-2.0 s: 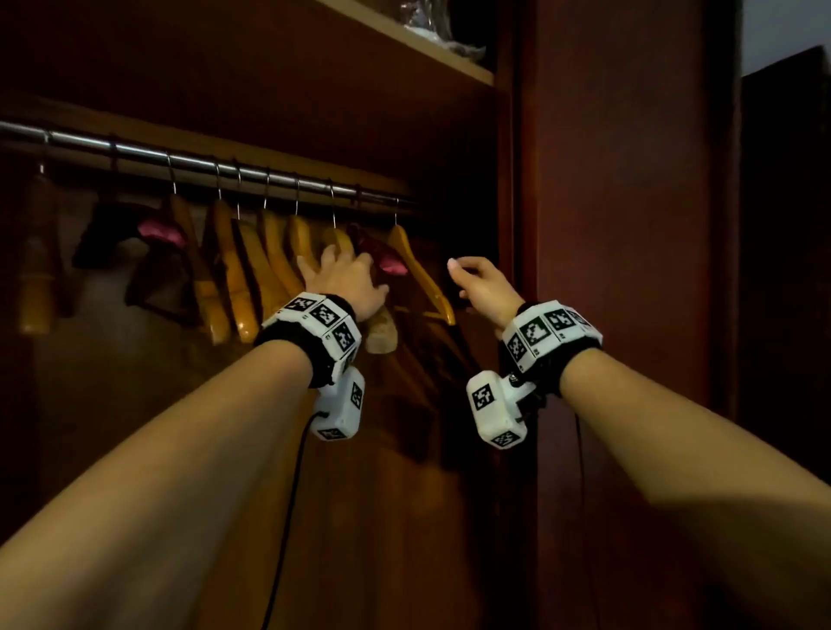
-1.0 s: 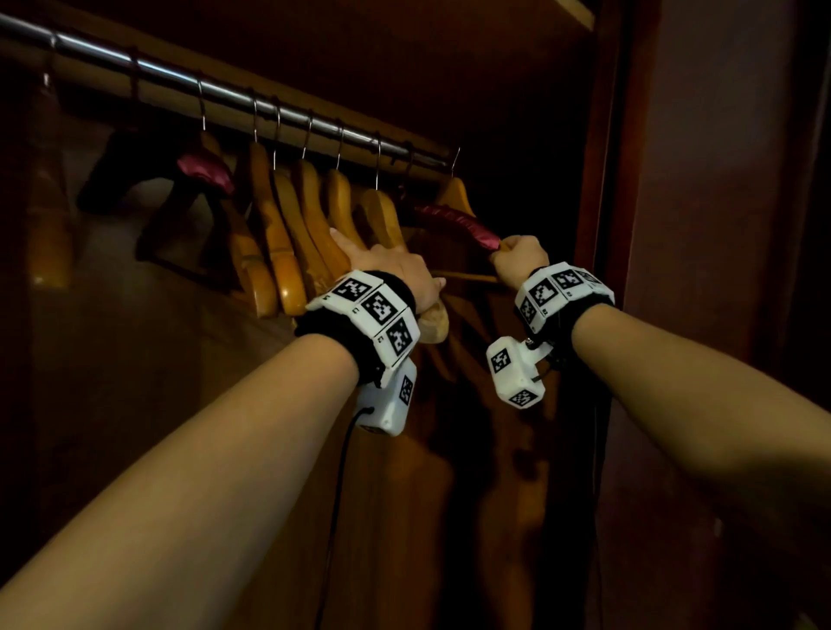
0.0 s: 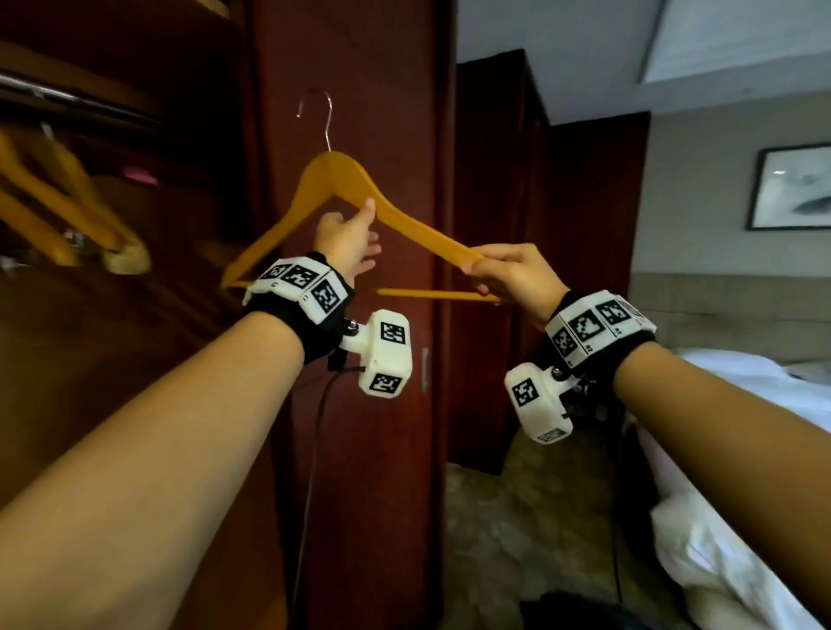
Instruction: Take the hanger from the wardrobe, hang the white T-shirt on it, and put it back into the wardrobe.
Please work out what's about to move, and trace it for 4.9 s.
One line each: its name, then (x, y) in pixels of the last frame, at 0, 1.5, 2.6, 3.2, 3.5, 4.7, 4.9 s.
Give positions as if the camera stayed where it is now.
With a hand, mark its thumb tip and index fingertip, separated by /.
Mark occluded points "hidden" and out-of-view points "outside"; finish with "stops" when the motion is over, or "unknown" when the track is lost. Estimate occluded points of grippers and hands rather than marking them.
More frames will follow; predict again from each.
wooden hanger with metal hook: (335, 182) (794, 605) outside outside (739, 595) (752, 256) (759, 228)
white T-shirt: hidden outside outside outside outside (706, 430) (723, 425)
left hand: (370, 198)/(354, 214) (646, 568)/(651, 583) outside outside (650, 595)/(661, 598) (663, 284)/(666, 285) (639, 288)/(649, 280)
right hand: (463, 268)/(452, 264) outside outside outside outside (723, 323)/(731, 329) (727, 298)/(736, 308)

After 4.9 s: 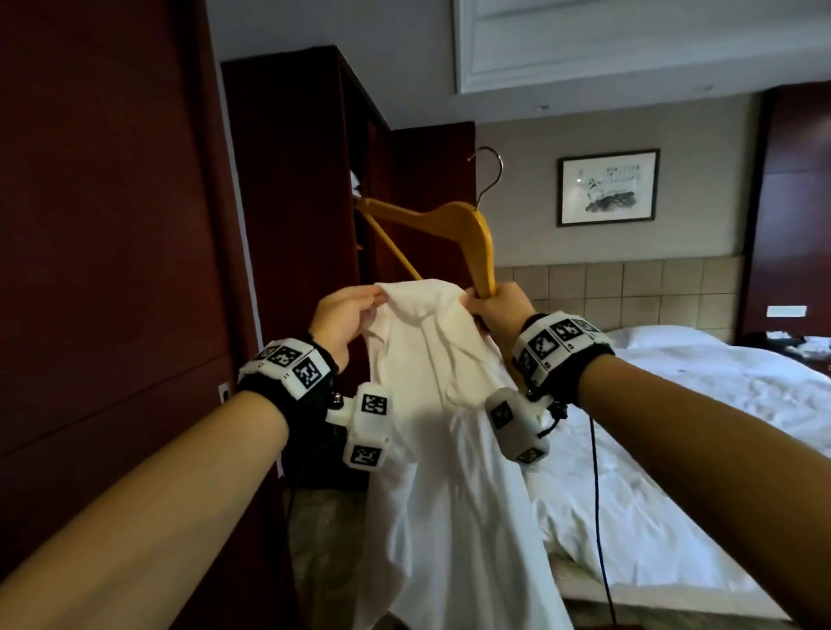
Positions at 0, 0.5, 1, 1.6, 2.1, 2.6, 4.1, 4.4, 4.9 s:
wooden hanger with metal hook: (460, 223) (498, 171) (553, 152) (587, 189) (554, 226) (558, 257) (523, 265) (507, 269) (520, 233)
white T-shirt: (448, 455) (522, 424) (540, 427) (553, 438) (537, 457) (485, 491) (390, 530) (377, 510) (424, 508)
left hand: (372, 299)/(384, 289) (471, 352)/(467, 310) (517, 336)/(518, 321) (497, 306)/(515, 300) (498, 326)/(525, 321) (484, 318)/(476, 328) (371, 379)/(374, 383) (366, 357)/(382, 363) (383, 366)/(413, 349)
right hand: (463, 301)/(466, 312) (498, 254)/(500, 258) (550, 246)/(550, 246) (601, 257)/(599, 264) (569, 290)/(567, 297) (546, 287)/(551, 287) (547, 260)/(512, 284) (533, 264)/(495, 286) (527, 233)/(508, 252)

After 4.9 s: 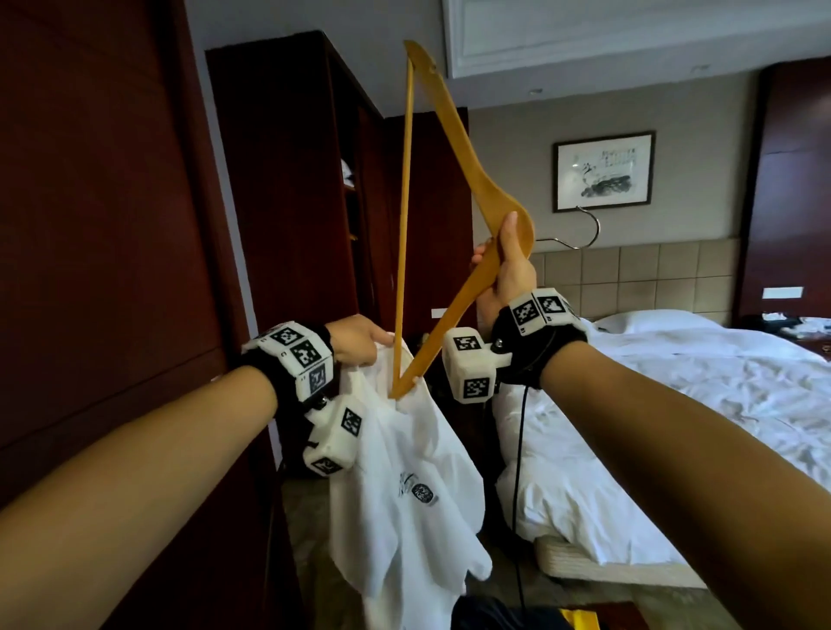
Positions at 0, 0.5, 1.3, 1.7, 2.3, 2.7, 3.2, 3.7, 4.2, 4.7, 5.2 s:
wooden hanger with metal hook: (500, 218) (506, 215) (509, 281) (531, 283) (545, 301) (505, 306) (490, 284) (495, 276) (489, 277) (490, 270) (483, 272)
white T-shirt: (405, 494) (427, 457) (435, 455) (469, 463) (497, 479) (500, 479) (492, 498) (494, 493) (487, 501) (483, 491) (473, 480)
left hand: (367, 355)/(398, 338) (374, 309)/(408, 274) (347, 291)/(361, 289) (354, 303)/(347, 314) (337, 324)/(359, 320) (362, 313)/(384, 316) (386, 325)/(398, 313) (415, 318)/(421, 311) (472, 322)/(468, 294) (467, 291)/(452, 279) (464, 295)/(449, 287)
right hand: (507, 218)/(488, 237) (506, 219)/(494, 229) (492, 294)/(499, 298) (519, 296)/(528, 303) (533, 318)/(555, 330) (487, 324)/(509, 333) (475, 291)/(491, 303) (478, 284)/(494, 295) (472, 286)/(489, 298) (582, 302)/(575, 318) (558, 280)/(560, 286)

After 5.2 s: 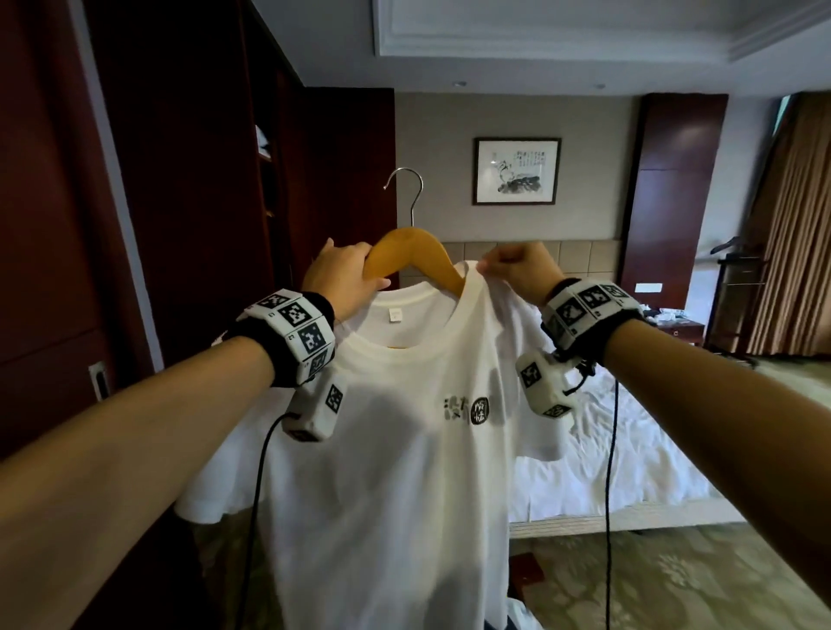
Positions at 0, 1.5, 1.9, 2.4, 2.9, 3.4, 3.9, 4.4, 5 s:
wooden hanger with metal hook: (409, 249) (406, 246) (414, 240) (416, 229) (426, 238) (428, 241) (412, 242) (405, 247) (383, 248)
white T-shirt: (396, 455) (400, 455) (406, 456) (429, 453) (397, 459) (398, 460) (402, 463) (386, 473) (353, 477)
left hand: (390, 272)/(375, 264) (389, 275)/(373, 258) (396, 268)/(383, 249) (323, 317)/(313, 280) (236, 333)/(248, 303) (200, 326)/(216, 309) (338, 310)/(331, 300) (383, 305)/(372, 264) (364, 272)/(345, 250)
right hand: (479, 261)/(480, 267) (563, 290)/(563, 303) (428, 282)/(442, 250) (435, 256)/(440, 236) (442, 269)/(451, 248) (442, 271)/(454, 255) (431, 272)/(437, 254) (412, 278)/(427, 259) (480, 325)/(466, 324)

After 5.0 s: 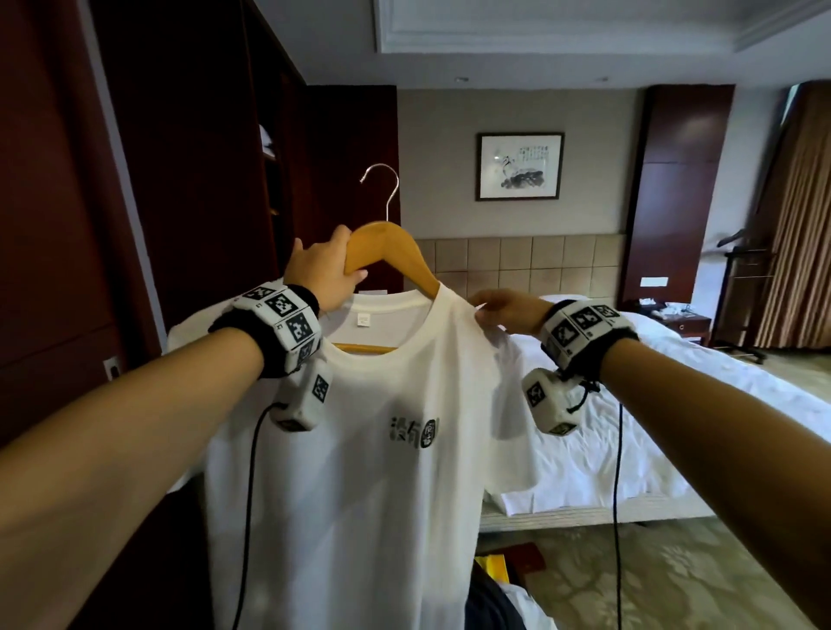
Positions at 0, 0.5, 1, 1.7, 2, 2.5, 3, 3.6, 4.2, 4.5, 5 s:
wooden hanger with metal hook: (383, 243) (364, 239) (377, 232) (274, 284) outside hidden outside outside outside hidden hidden
white T-shirt: (357, 461) (362, 458) (387, 456) (323, 529) (152, 618) outside outside outside outside outside outside
left hand: (365, 266)/(347, 245) (345, 267)/(331, 236) (359, 262)/(342, 229) (259, 317)/(234, 286) outside unknown
right hand: (478, 316)/(465, 316) (531, 346)/(525, 349) (554, 327)/(542, 327) (362, 350)/(368, 347) (161, 383)/(187, 370) outside outside outside outside outside outside

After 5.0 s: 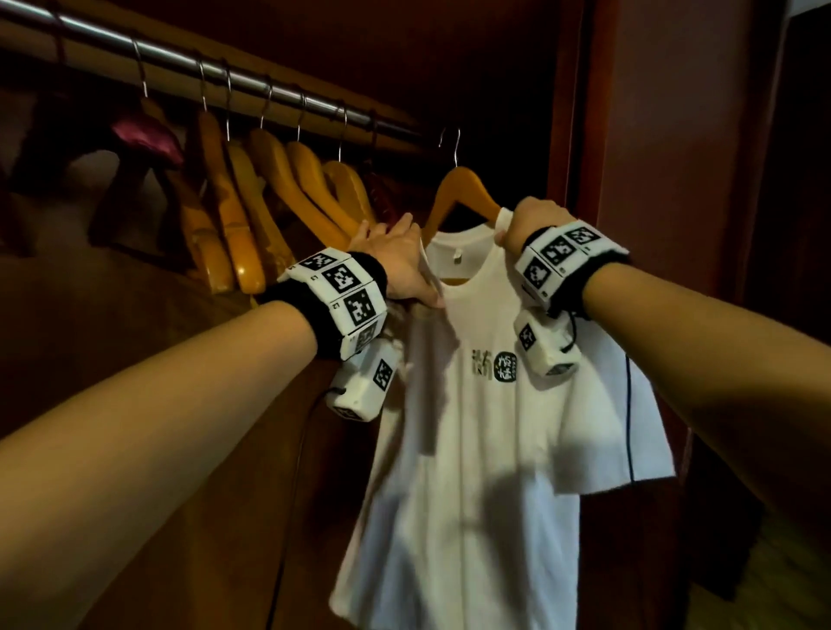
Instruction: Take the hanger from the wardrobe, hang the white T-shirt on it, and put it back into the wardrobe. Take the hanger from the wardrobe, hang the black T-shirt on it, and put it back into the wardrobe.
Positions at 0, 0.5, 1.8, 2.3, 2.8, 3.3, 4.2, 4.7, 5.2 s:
wooden hanger with metal hook: (460, 188) (429, 158) (404, 186) (404, 186) (404, 186) (404, 186) hidden hidden hidden
white T-shirt: (480, 422) (450, 373) (432, 405) (432, 405) (432, 405) (432, 405) hidden hidden hidden
red padded satin hanger: (380, 195) (380, 195) (377, 202) (380, 171) (357, 148) (442, 219) hidden hidden hidden
left hand: (447, 302)/(417, 221) (443, 300)/(414, 215) (437, 298)/(397, 254) (427, 297)/(384, 269) (418, 292)/(382, 268) (455, 281)/(436, 244) outside outside outside
right hand: (502, 223)/(519, 233) (460, 201)/(466, 217) (405, 215)/(414, 224) (458, 169)/(455, 183) (471, 162)/(467, 166) (623, 236)/(609, 242) unknown

